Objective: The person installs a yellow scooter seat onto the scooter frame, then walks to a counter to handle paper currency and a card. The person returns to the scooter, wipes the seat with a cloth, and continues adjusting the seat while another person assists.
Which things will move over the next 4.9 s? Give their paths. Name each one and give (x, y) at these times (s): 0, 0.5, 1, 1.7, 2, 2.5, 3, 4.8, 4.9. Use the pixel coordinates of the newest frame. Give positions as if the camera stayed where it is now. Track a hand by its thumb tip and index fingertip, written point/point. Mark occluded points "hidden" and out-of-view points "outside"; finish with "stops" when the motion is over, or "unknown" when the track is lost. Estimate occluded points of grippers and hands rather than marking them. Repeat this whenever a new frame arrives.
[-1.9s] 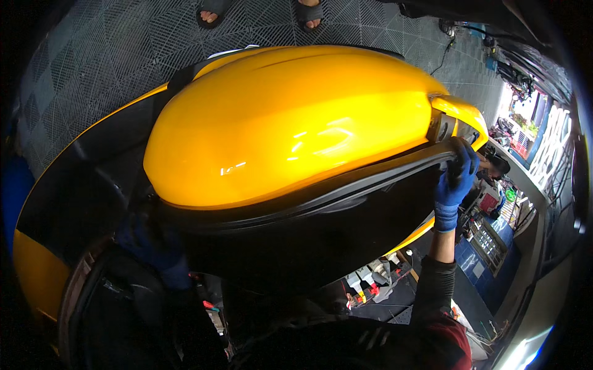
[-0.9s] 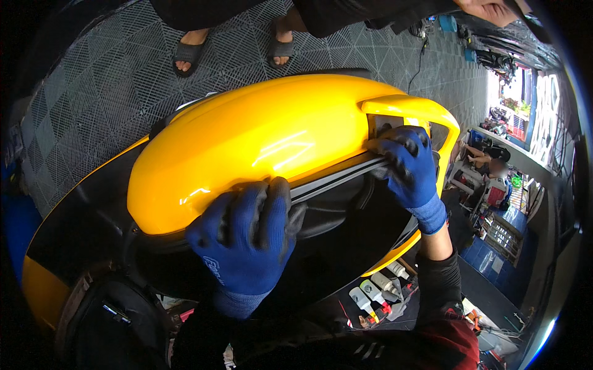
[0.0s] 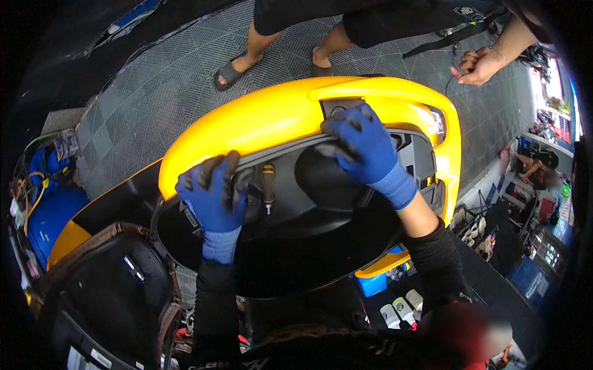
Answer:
black scooter storage tub with hinged seat: (287, 213) (277, 220) (291, 217) (295, 205) (289, 208) (289, 206) (277, 214) (289, 212) (292, 213)
left hand: (245, 177)/(233, 158) (249, 171)/(233, 151) (192, 200)/(188, 184) (178, 248)/(161, 247) (173, 242)/(153, 237) (172, 245)/(159, 238) (175, 235)/(163, 244) (172, 213)/(147, 201) (173, 214)/(146, 202)
right hand: (332, 150)/(329, 127) (333, 46)/(336, 27) (423, 193)/(425, 167) (391, 172)/(400, 170) (388, 173)/(397, 172) (388, 170)/(396, 165) (394, 168)/(402, 154) (390, 180)/(403, 166) (389, 180)/(402, 165)

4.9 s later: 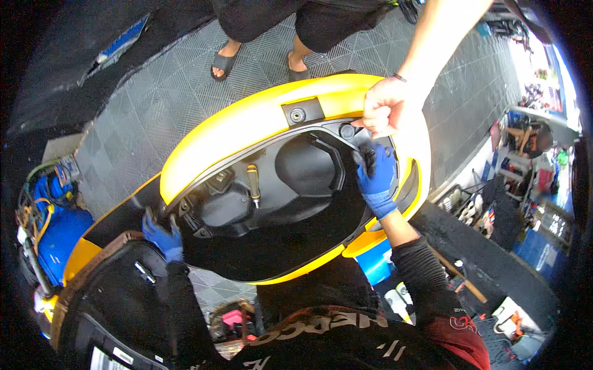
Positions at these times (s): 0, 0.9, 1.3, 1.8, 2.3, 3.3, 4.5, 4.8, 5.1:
black scooter storage tub with hinged seat: (273, 201) (314, 196) (291, 195) (294, 202) (289, 214) (256, 210) (262, 195) (260, 198) (258, 201)
left hand: (174, 215)/(150, 207) (311, 181)/(304, 164) (353, 212)/(337, 191) (350, 202)/(339, 185) (303, 208)/(299, 196) (180, 220)/(161, 213) (167, 209)/(153, 202) (163, 211)/(153, 205) (164, 213)/(153, 207)
right hand: (358, 162)/(368, 146) (351, 154)/(360, 154) (357, 168)/(359, 156) (364, 166)/(368, 151) (365, 147)/(372, 136) (333, 197)/(328, 175) (245, 221)/(238, 214) (198, 199)/(196, 190) (196, 199)/(194, 192)

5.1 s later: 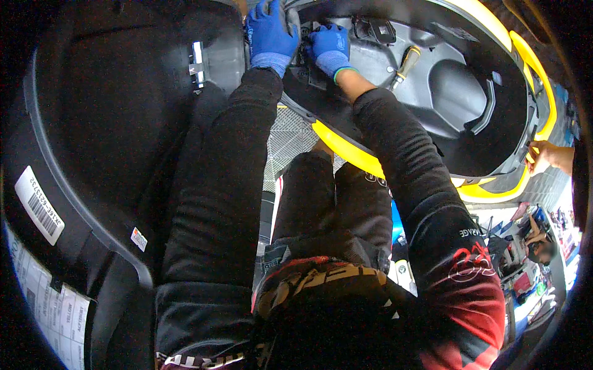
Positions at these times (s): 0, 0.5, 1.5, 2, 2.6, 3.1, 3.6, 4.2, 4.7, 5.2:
left hand: (294, 12)/outside (293, 11)/outside (289, 10)/outside (291, 9)/outside (291, 10)/outside (291, 9)/outside (293, 8)/outside (272, 7)/outside (254, 8)/outside (258, 6)/outside
right hand: (310, 40)/(312, 33) (312, 26)/(313, 26) (311, 30)/(310, 27) (310, 24)/(311, 23) (310, 29)/(309, 29) (310, 28)/(307, 28) (310, 27)/(310, 27) (294, 24)/(293, 14) (290, 27)/(292, 24) (289, 31)/(291, 28)

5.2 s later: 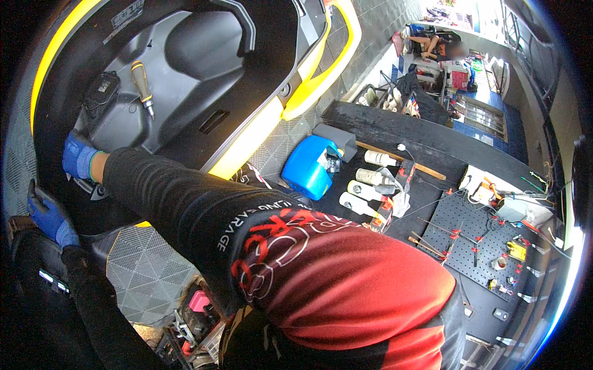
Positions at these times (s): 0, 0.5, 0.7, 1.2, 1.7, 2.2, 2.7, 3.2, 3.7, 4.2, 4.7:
black scooter storage tub with hinged seat: (169, 100) (165, 102) (159, 88) (213, 34) (213, 34) hidden hidden hidden hidden hidden hidden
left hand: (38, 188)/(31, 185) (36, 189)/(31, 183) (40, 187)/(34, 185) (41, 170)/(29, 167) (443, 20)/(444, 14) (423, 44)/(424, 44) (435, 51)/(435, 52) (435, 37)/(434, 37) (429, 28)/(426, 25) (432, 32)/(429, 30) (439, 37)/(437, 35)
right hand: (72, 167)/(72, 162) (67, 175)/(66, 167) (68, 204)/(66, 192) (328, 169)/(322, 150) (434, 129)/(428, 123) (430, 117)/(424, 113) (428, 86)/(424, 87) (439, 62)/(437, 63) (440, 54)/(437, 55) (433, 55)/(431, 58) (442, 54)/(440, 56)

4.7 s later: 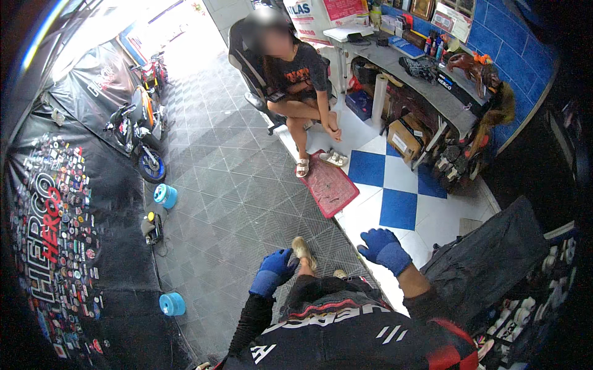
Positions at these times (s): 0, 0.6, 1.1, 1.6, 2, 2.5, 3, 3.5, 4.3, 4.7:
left hand: (297, 261)/(290, 250) (313, 198)/(312, 191) (308, 196)/(307, 189) (325, 196)/(319, 193) (328, 201)/(323, 195) (338, 201)/(331, 197) (321, 191)/(317, 188) (290, 163)/(287, 163) (290, 168)/(286, 169) (294, 161)/(291, 162)
right hand: (359, 251)/(365, 239) (256, 179)/(249, 161) (239, 150)/(222, 127) (351, 186)/(349, 160) (400, 203)/(404, 188) (415, 209)/(419, 198) (379, 164)/(387, 161) (345, 133)/(355, 132) (332, 135)/(339, 133) (329, 137)/(337, 136)

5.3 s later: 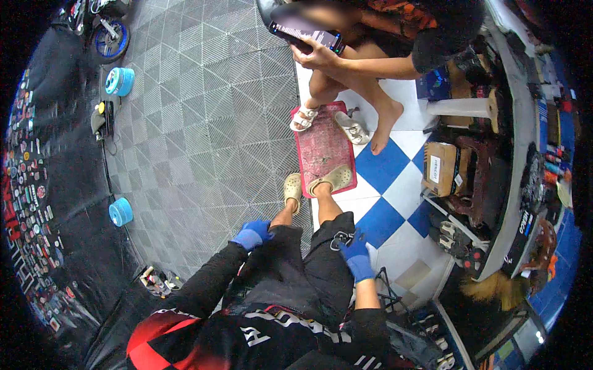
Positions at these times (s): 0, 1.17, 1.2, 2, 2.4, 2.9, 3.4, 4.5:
gray lid of the HERCO box: (535, 242) (535, 242) (535, 242) (535, 242) (535, 242) (529, 249) (531, 253) (536, 259)
left hand: (275, 237)/(268, 229) (287, 257)/(276, 246) (286, 257)/(276, 246) (297, 218)/(298, 209) (495, 222)/(499, 219) (524, 237)/(527, 239) (533, 233)/(534, 242) (536, 239)/(540, 248)
right hand: (335, 241)/(358, 228) (330, 243)/(358, 227) (330, 244)/(358, 228) (342, 240)/(358, 229) (478, 254)/(485, 252) (510, 240)/(518, 246) (512, 239)/(520, 243) (520, 243)/(533, 240)

